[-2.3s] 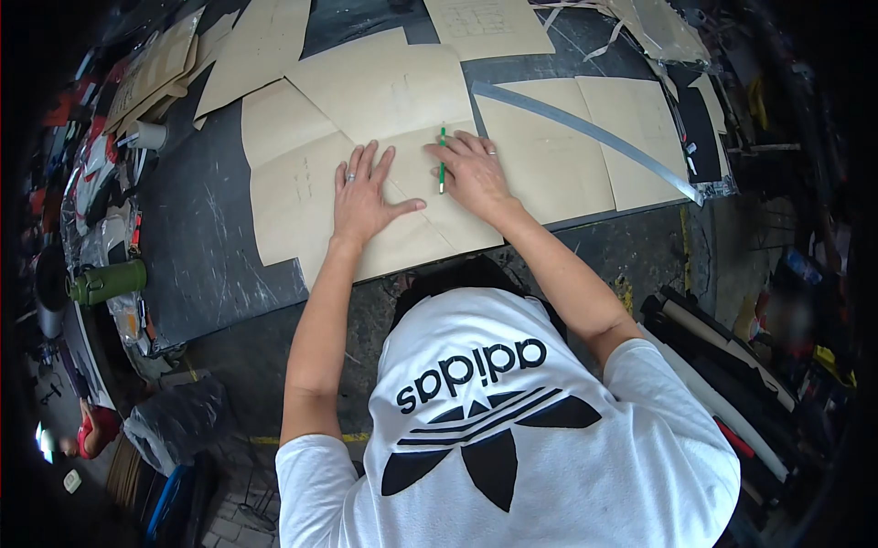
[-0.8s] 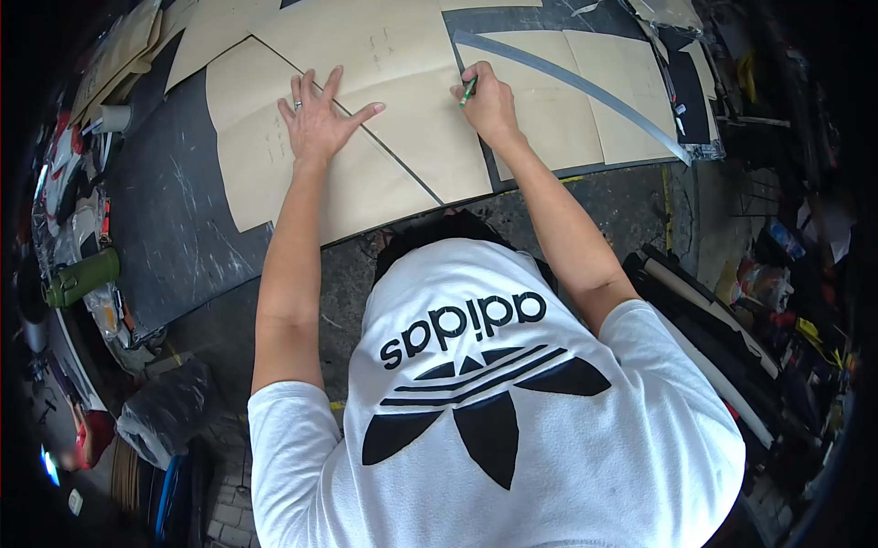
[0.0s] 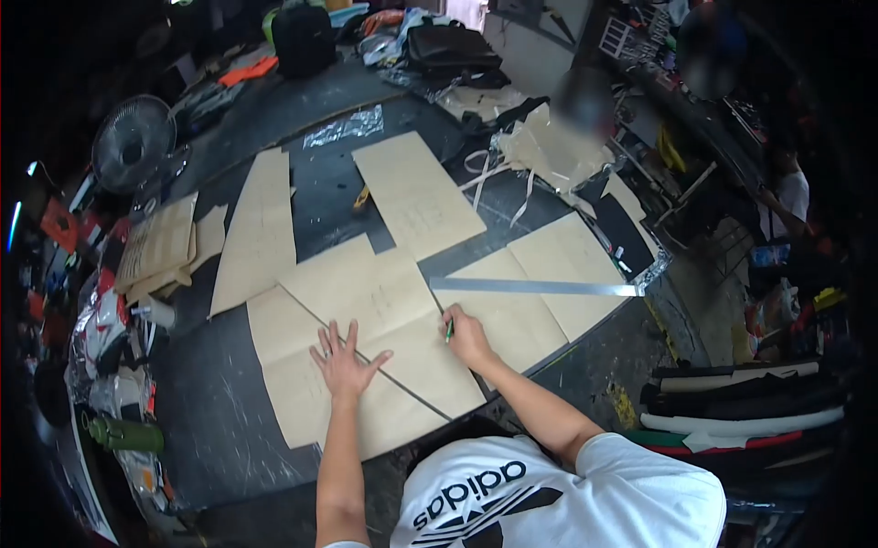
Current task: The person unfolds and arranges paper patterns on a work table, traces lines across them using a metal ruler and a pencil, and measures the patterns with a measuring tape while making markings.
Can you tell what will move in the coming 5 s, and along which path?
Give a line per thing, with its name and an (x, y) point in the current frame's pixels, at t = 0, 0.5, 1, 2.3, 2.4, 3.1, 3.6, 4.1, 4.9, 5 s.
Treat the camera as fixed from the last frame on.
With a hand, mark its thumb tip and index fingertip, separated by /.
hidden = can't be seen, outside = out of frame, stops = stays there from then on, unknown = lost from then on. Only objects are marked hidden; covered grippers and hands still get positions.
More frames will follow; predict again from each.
green pencil: (450, 329) (390, 362) hidden (384, 360) (384, 359) (385, 359) (385, 358) (385, 359) (424, 302) (426, 297)
notched paper pattern with curved edge: (316, 377) (316, 377) (316, 377) (334, 376) (332, 376) (338, 380) (339, 378) (330, 378) stops
right hand: (446, 323)/(448, 316) (381, 372)/(378, 351) unknown

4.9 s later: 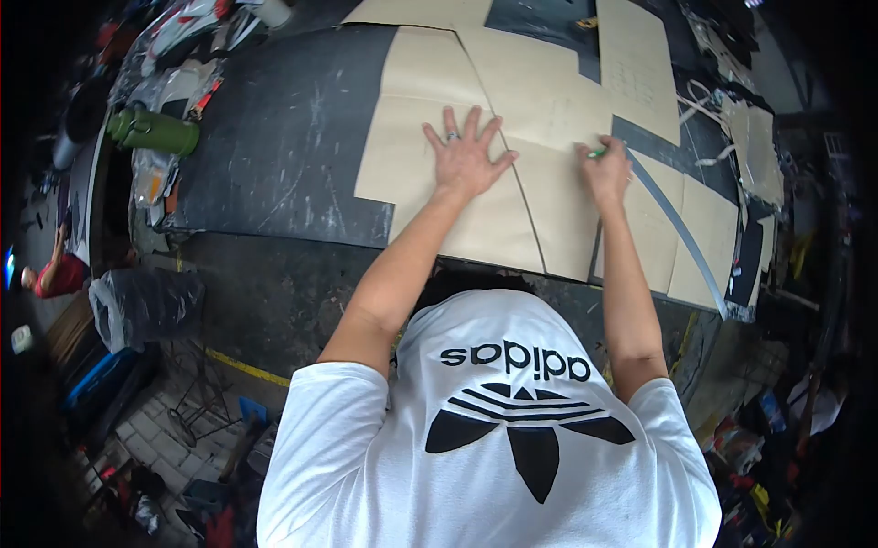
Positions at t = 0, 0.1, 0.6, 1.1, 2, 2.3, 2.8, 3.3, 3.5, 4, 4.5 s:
green pencil: (598, 152) (601, 149) (620, 17) (434, 37) (429, 81) (433, 77) (420, 83) (394, 91) stops
notched tapered paper pattern: (551, 123) (549, 121) (533, 68) (363, 80) (347, 94) (350, 90) (345, 107) (331, 108) stops
right hand: (583, 149)/(604, 141) (589, 144)/(607, 140) outside (409, 33)/(417, 31) (402, 82)/(410, 79) (406, 75)/(411, 74) (393, 83)/(407, 81) (364, 110)/(382, 80) (367, 111)/(382, 85) stops

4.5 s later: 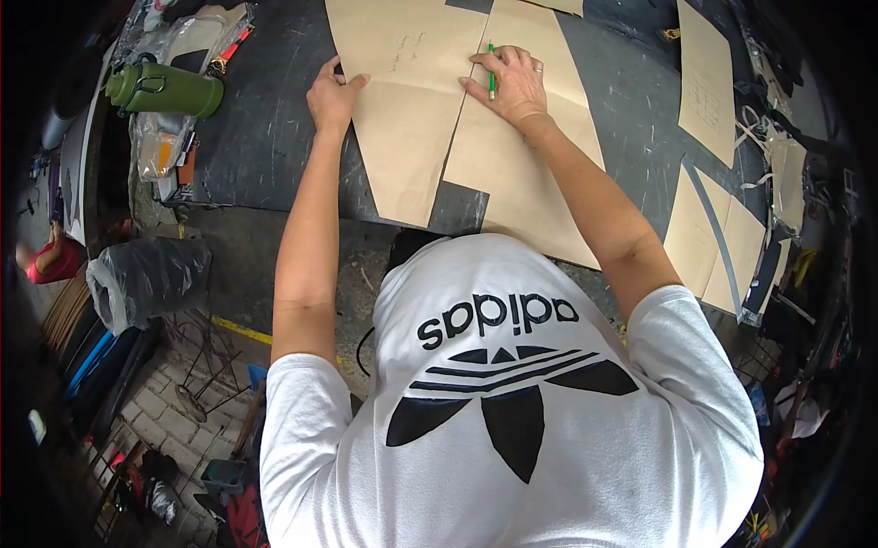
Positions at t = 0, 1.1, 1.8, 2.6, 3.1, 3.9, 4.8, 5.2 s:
green pencil: (491, 71) (492, 72) (492, 73) (579, 139) (587, 138) (470, 73) (418, 83) (405, 81)
notched paper pattern with curved edge: (525, 142) (525, 142) (525, 142) (525, 142) (537, 136) (381, 110) (319, 116) (315, 115)
notched tapered paper pattern: (406, 75) (407, 78) (406, 75) (414, 59) stops
left hand: (369, 77)/(337, 60) (370, 79)/(339, 58) (369, 84)/(342, 60) (442, 115)/(450, 78) (434, 104)/(441, 66) (389, 79)/(399, 62) (282, 39)/(290, 25) (272, 66)/(261, 33)
right hand: (463, 84)/(475, 61) (464, 84)/(475, 60) (464, 85)/(475, 63) (551, 133)/(584, 112) (565, 135)/(603, 131) (438, 52)/(444, 52) (390, 75)/(413, 79) (370, 92)/(402, 76)

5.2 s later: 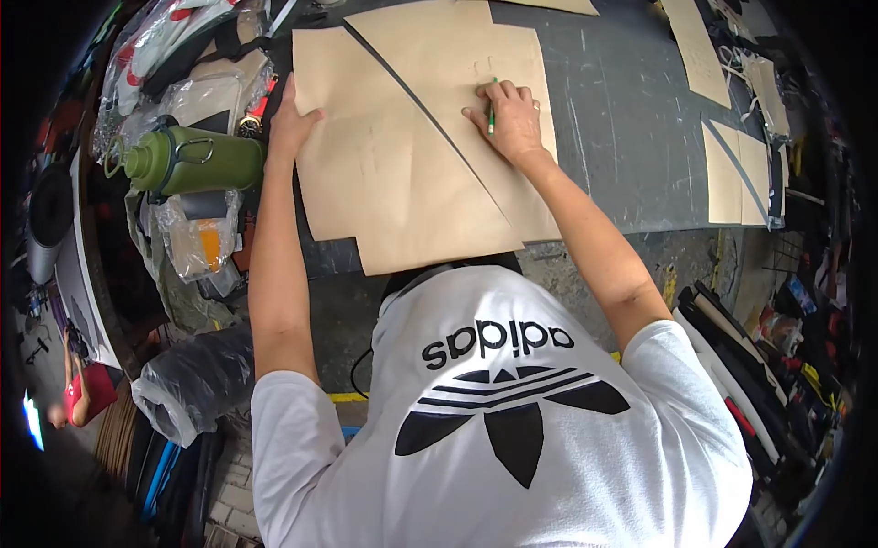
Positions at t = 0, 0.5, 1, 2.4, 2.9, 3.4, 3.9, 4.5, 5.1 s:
green pencil: (492, 105) (477, 120) (478, 120) (479, 120) (479, 120) (477, 125) (478, 121) (586, 64) hidden
left hand: (322, 113)/(292, 79) (320, 106)/(285, 78) (322, 104)/(310, 80) (324, 98)/(309, 77) (362, 105)/(361, 81) (433, 125)/(422, 91) (438, 127)/(416, 90) unknown
right hand: (461, 121)/(486, 100) (437, 149)/(466, 99) (439, 147)/(465, 98) (442, 142)/(467, 98) (443, 141)/(467, 98) (452, 142)/(471, 101) (448, 145)/(468, 100) (586, 54)/(576, 43) (641, 2)/(648, 15)

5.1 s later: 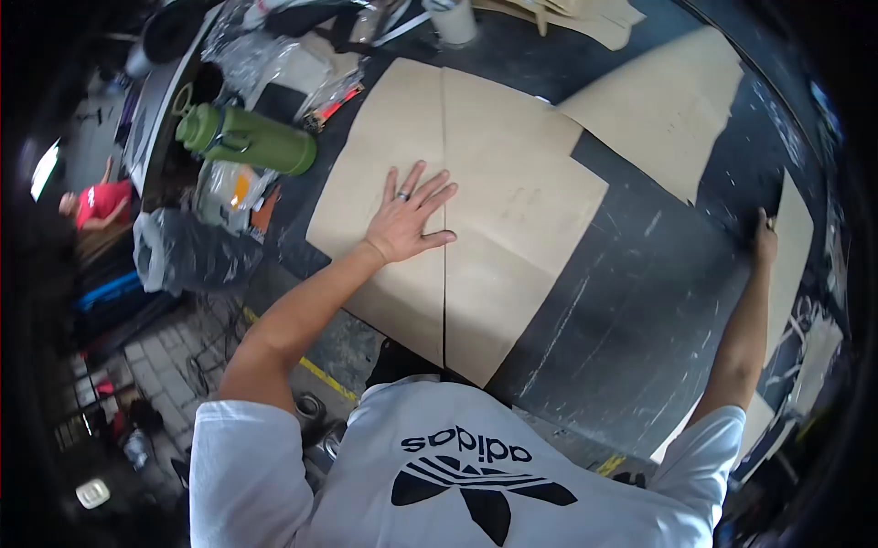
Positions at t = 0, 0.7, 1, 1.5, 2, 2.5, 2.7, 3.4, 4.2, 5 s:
green pencil: hidden hidden (718, 281) (505, 270) (538, 317) (487, 434) (501, 448) outside hidden hidden
claw hammer with orange and black handle: (770, 222) (800, 186) (696, 158) (455, 180) (472, 192) stops
left hand: (453, 237)/(453, 184) (452, 239)/(453, 186) (453, 238)/(452, 185) (451, 238)/(449, 185) (449, 238)/(449, 187) (459, 246)/(466, 198) (520, 364)/(544, 334) outside/(687, 537) unknown
right hand: (759, 209)/(759, 225) (808, 221)/(801, 222) (680, 296)/(688, 245) (474, 281)/(488, 245) (512, 312)/(538, 306) (477, 436)/(480, 431) (492, 450)/(495, 443) outside unknown

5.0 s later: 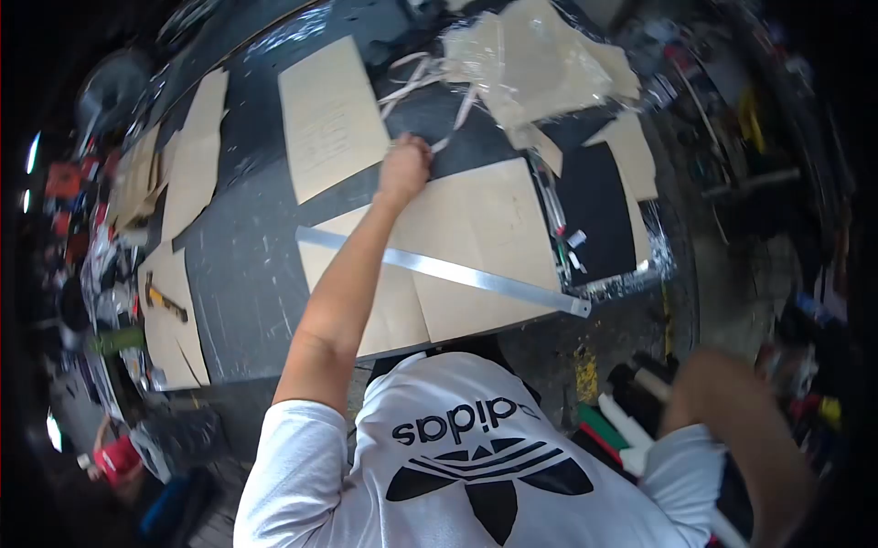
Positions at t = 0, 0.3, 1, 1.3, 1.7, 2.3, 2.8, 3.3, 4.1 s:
green pencil: hidden (514, 186) (581, 106) (574, 202) (308, 466) (308, 373) (263, 340) (208, 345) (212, 338)
pale measuring tape: (432, 103) (444, 117) (419, 278) (410, 365) (299, 447) (256, 390) (224, 363) (191, 355) (196, 359)
left hand: (427, 158)/(425, 151) (416, 175)/(417, 163) (330, 405)/(332, 404) (324, 451)/(321, 453) (284, 443)/(301, 427) (215, 423)/(218, 420) (180, 382)/(184, 379) (162, 370)/(166, 364) (158, 359)/(155, 356)
right hand: (805, 422)/(782, 349) (489, 177)/(471, 181) (550, 86)/(528, 70) (514, 195)/(520, 161) (306, 479)/(305, 467) (307, 388)/(309, 375) (268, 361)/(268, 350) (213, 352)/(210, 351) (214, 349)/(216, 345)

